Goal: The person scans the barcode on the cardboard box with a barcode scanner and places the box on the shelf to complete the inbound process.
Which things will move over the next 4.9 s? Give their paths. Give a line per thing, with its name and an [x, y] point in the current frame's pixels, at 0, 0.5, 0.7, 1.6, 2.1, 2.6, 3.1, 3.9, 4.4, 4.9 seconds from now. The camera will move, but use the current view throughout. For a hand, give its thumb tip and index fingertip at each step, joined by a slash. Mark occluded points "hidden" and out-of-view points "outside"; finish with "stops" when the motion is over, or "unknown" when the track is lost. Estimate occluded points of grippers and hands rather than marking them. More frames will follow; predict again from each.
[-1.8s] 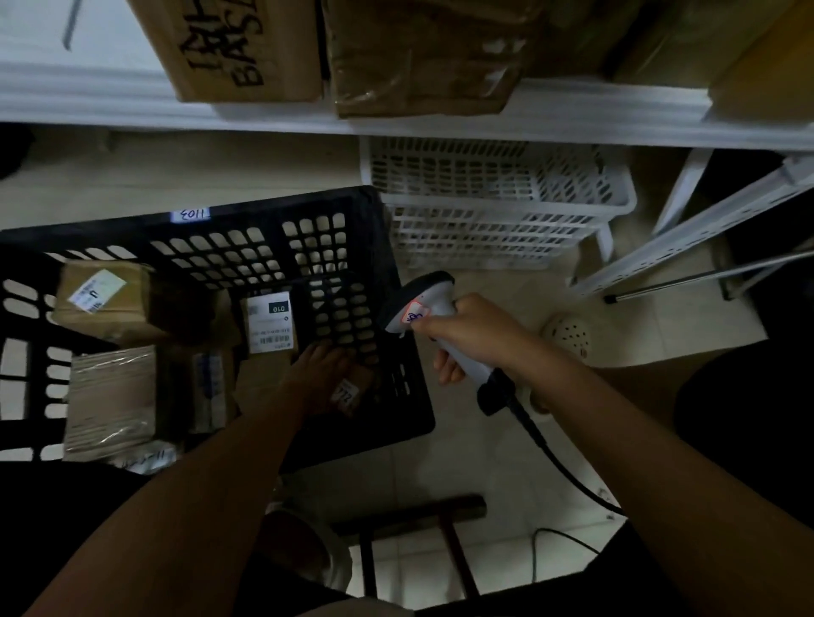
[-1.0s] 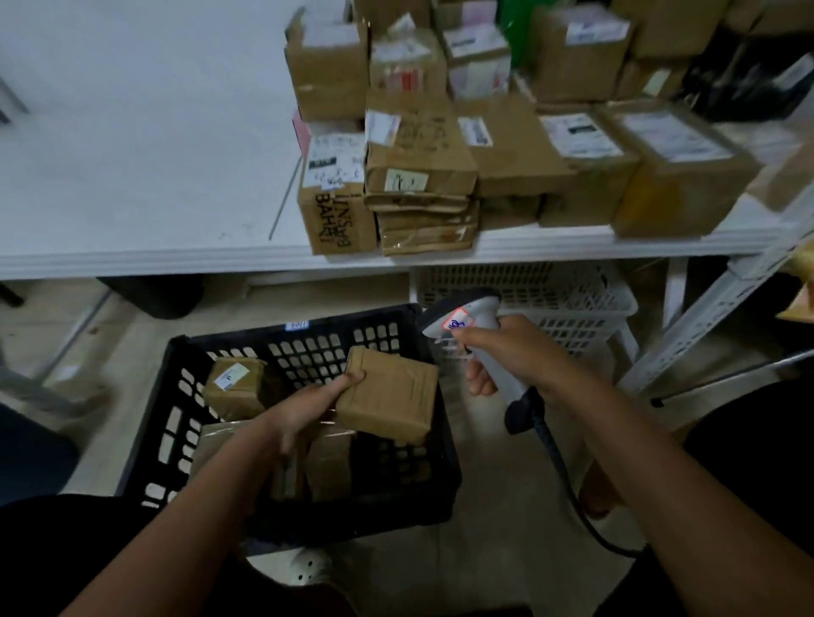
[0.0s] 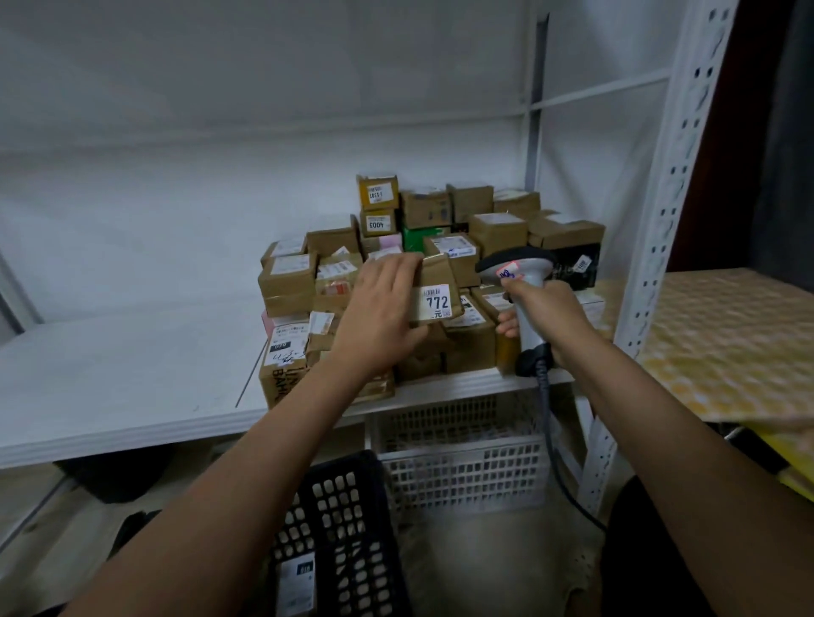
grey handheld barcode scanner: [525, 295] [493, 287] [491, 281] [485, 248] [509, 239] [512, 239] [508, 234] [497, 266] [483, 274] [420, 338]
small cardboard box with 772 sticker: [426, 290] [417, 302] [416, 305] [408, 259] [418, 269] [420, 271] [417, 267] [385, 239] stops
left hand: [431, 323]/[418, 254] [439, 324]/[417, 273] [405, 281]/[376, 281] [407, 262]/[373, 253] [397, 257]/[396, 266] [402, 256]/[405, 265] [394, 248]/[400, 261] [377, 234]/[374, 246] [367, 252]/[368, 256] [320, 296]/[323, 284]
right hand: [501, 279]/[503, 301] [473, 275]/[475, 292] [472, 270]/[470, 291] [460, 240]/[460, 255] [483, 237]/[486, 248] [482, 241]/[489, 254] [480, 231]/[488, 250] [478, 256]/[480, 275] [462, 268]/[467, 287] [396, 337]/[408, 352]

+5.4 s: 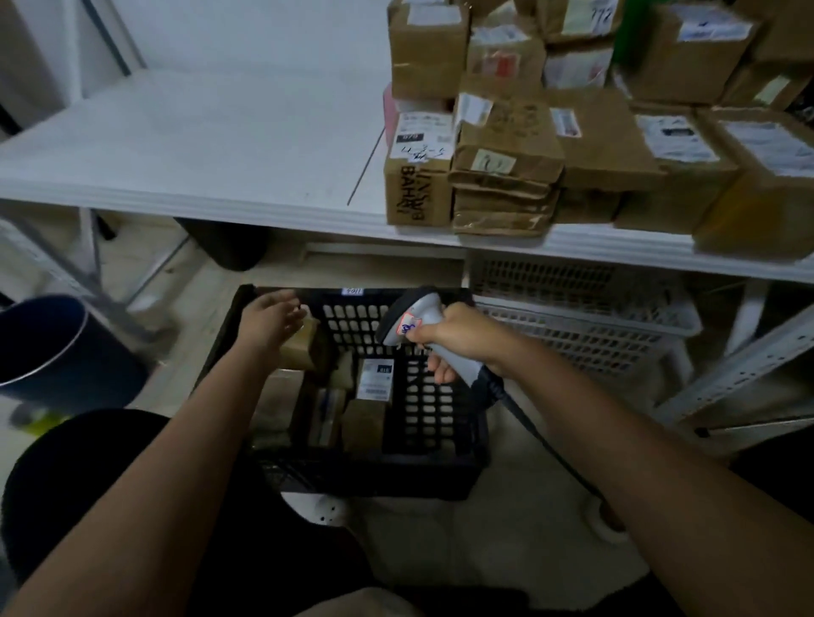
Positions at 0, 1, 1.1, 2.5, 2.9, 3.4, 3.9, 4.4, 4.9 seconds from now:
grey handheld barcode scanner: [435, 335] [409, 340] [413, 341] outside outside outside outside outside outside
taped cardboard box with slanted sticker and blue-white label: [303, 345] [293, 334] [296, 334] [718, 30] [714, 91] [732, 97] outside outside outside
left hand: [293, 307]/[296, 296] [315, 344]/[267, 319] [316, 342]/[270, 317] [722, 76]/outside [712, 82]/[616, 20] [704, 44]/[698, 91] [698, 36]/[690, 54] [711, 63]/[692, 78] [705, 60]/[684, 78]
right hand: [410, 334]/[424, 348] [389, 336]/[397, 348] [393, 336]/[400, 348] outside outside/[778, 108] outside/[798, 114] outside outside outside

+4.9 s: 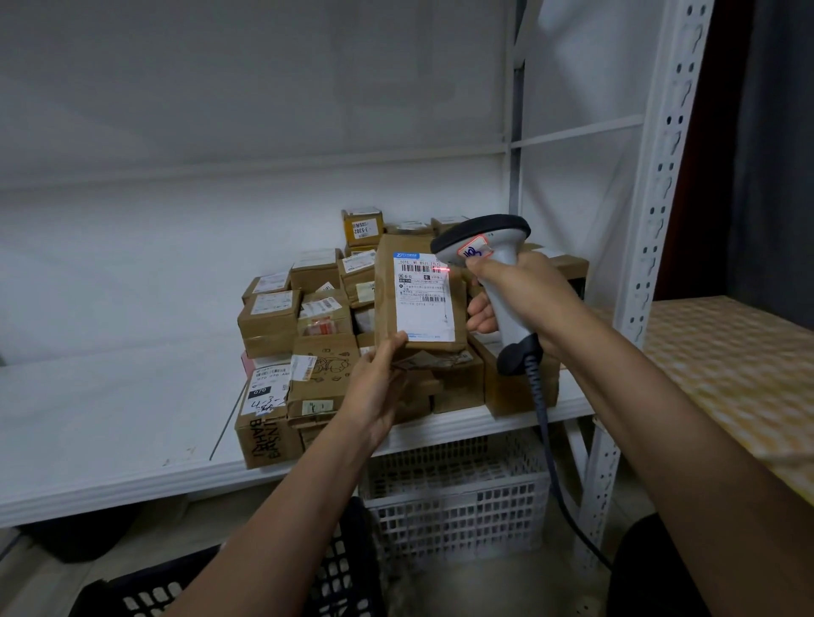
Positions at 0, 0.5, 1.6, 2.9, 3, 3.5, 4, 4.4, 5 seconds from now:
grey handheld barcode scanner: [500, 274] [472, 275] [429, 314] [254, 602] [257, 609] [278, 616] [339, 554] [397, 563] [402, 557]
taped cardboard box with slanted sticker and blue-white label: [422, 299] [357, 264] [321, 280] hidden hidden hidden hidden [321, 284] [321, 284]
cardboard box marked 2-1-7 in blue: outside outside outside outside outside outside outside [325, 602] outside
left hand: [407, 336]/[410, 338] [338, 298]/[346, 301] [317, 265]/[317, 287] outside outside outside outside outside outside
right hand: [466, 258]/[468, 289] [443, 258]/[444, 281] [406, 304]/[409, 320] [225, 612]/outside outside outside [315, 552]/[327, 573] [373, 545]/[380, 586] [375, 543]/[389, 578]

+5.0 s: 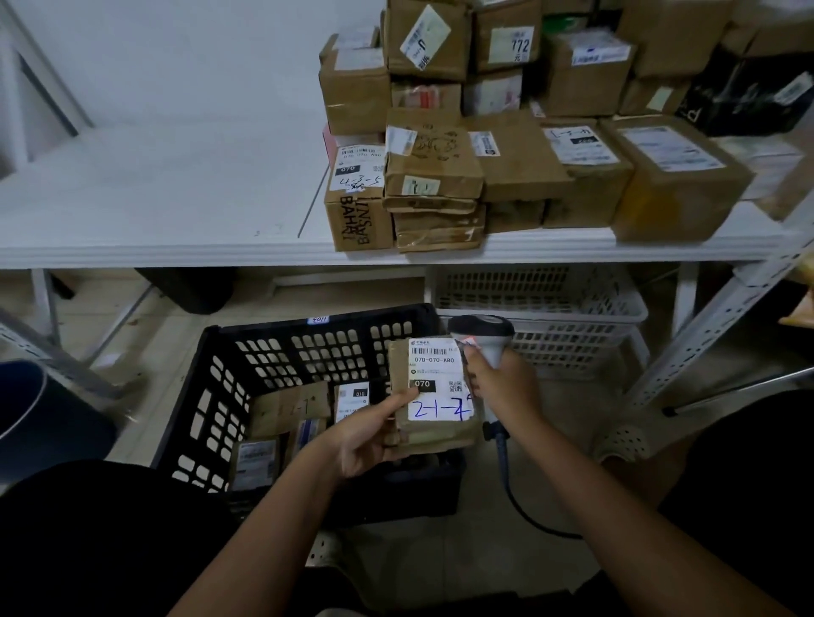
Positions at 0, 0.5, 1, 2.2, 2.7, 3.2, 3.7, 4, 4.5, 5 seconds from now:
grey handheld barcode scanner: [487, 356] [565, 300] [758, 218] outside outside [763, 94] [744, 101] [692, 131] [428, 358] [418, 376]
cardboard box marked 2-1-7 in blue: [432, 394] [459, 348] [586, 256] [602, 268] [627, 24] [622, 3] [611, 11] stops
left hand: [420, 393]/[427, 402] [444, 362]/[454, 366] [579, 267]/[545, 265] [582, 279]/[572, 283] outside/[602, 39] [618, 8]/[595, 27] [585, 33]/[583, 43] [558, 51]/[569, 50] [341, 332]/[351, 330] [362, 430]/[323, 421]
right hand: [463, 339]/[470, 370] [537, 282]/[536, 308] [714, 189]/[694, 243] [775, 139]/[749, 189] [805, 54]/[780, 104] [732, 69]/[714, 112] [710, 78]/[697, 119] [654, 106]/[648, 146] [402, 354]/[418, 372] [398, 373]/[409, 397]

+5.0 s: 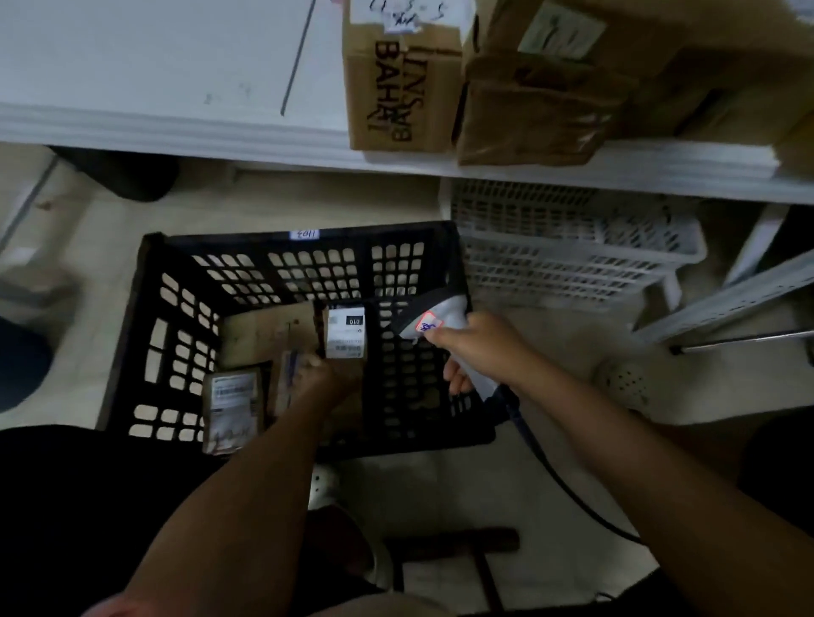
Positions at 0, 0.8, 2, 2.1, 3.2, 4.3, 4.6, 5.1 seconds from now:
grey handheld barcode scanner: [453, 337] [555, 300] outside outside hidden outside outside outside
small cardboard box with 070 label: [341, 388] [426, 338] [763, 333] outside outside outside outside outside
left hand: [362, 372]/[313, 357] [403, 360]/[393, 325] [688, 363]/[633, 334] [748, 308]/[679, 271] outside outside outside outside
right hand: [427, 333]/[438, 361] [521, 279]/[520, 311] outside outside unknown

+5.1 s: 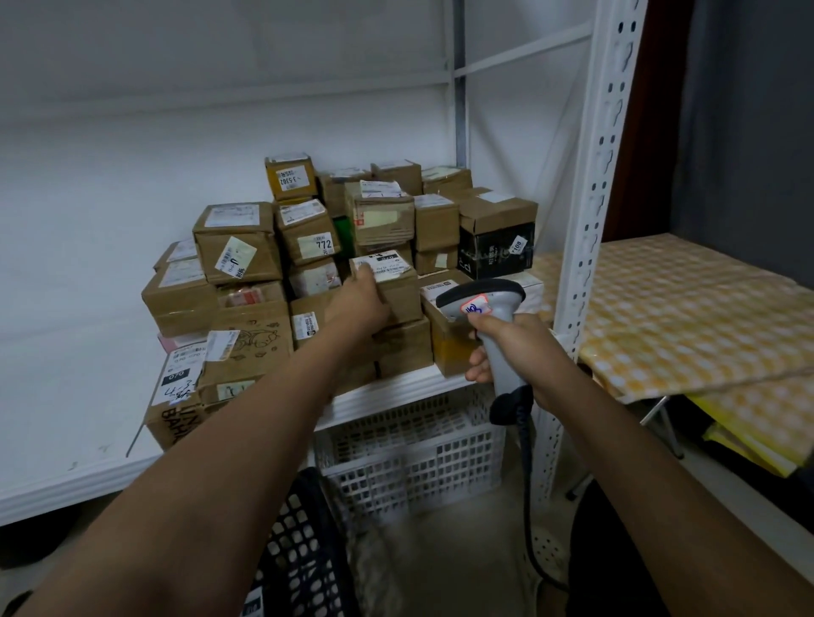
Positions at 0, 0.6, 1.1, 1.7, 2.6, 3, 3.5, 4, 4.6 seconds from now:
grey handheld barcode scanner: [496, 333] [377, 442] [303, 566] [315, 561] [337, 530] [362, 509] [424, 487] [467, 366] [436, 320]
small orange-brown box with 010 label: outside outside outside outside [257, 594] [303, 540] [354, 506] [353, 387] [333, 305]
left hand: [386, 307]/[366, 270] [288, 464]/[288, 419] outside outside [266, 605]/[270, 614] [307, 553]/[300, 544] [351, 565]/[353, 528] [348, 439]/[344, 425] [345, 341]/[328, 341]
right hand: [466, 315]/[468, 336] [346, 439]/[360, 464] [276, 571]/[302, 584] [290, 563]/[304, 585] [312, 524]/[322, 542] [344, 493]/[349, 521] [406, 470]/[407, 489] [438, 354]/[435, 380] [392, 302]/[407, 337]

